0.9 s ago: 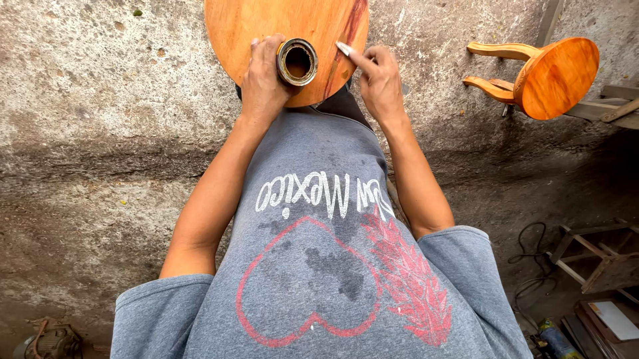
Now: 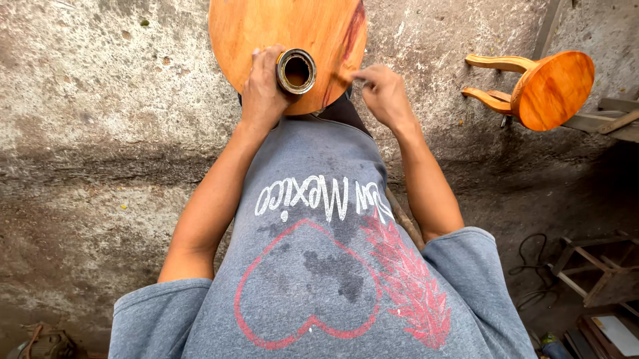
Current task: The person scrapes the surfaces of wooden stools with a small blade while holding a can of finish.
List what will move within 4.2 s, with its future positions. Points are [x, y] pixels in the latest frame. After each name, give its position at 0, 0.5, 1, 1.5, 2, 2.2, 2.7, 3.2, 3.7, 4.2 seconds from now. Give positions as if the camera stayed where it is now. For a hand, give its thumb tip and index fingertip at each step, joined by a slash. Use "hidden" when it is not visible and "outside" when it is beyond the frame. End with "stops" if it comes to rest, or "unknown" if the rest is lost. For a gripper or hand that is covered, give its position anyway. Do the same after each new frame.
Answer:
small open can of finish: [296, 71] [296, 72] [297, 67] [295, 71] [296, 71] [296, 70] [296, 71] [295, 70] [296, 72] [316, 116]
small metal scraping blade: [354, 75] [372, 15] [381, 1] [365, 18] [366, 10] [359, 26] [351, 49] [367, 22] [368, 11] [407, 74]
left hand: [300, 83]/[280, 47] [304, 84]/[282, 49] [305, 80]/[284, 46] [304, 82]/[282, 49] [303, 82]/[281, 50] [303, 83]/[281, 50] [303, 81]/[280, 47] [302, 83]/[280, 48] [304, 83]/[281, 51] [325, 125]/[305, 95]
right hand: [371, 77]/[354, 68] [378, 30]/[373, 14] [399, 22]/[390, 5] [389, 22]/[376, 17] [389, 22]/[376, 10] [382, 44]/[368, 33] [375, 53]/[360, 47] [384, 38]/[368, 28] [386, 28]/[370, 16] [410, 85]/[407, 77]

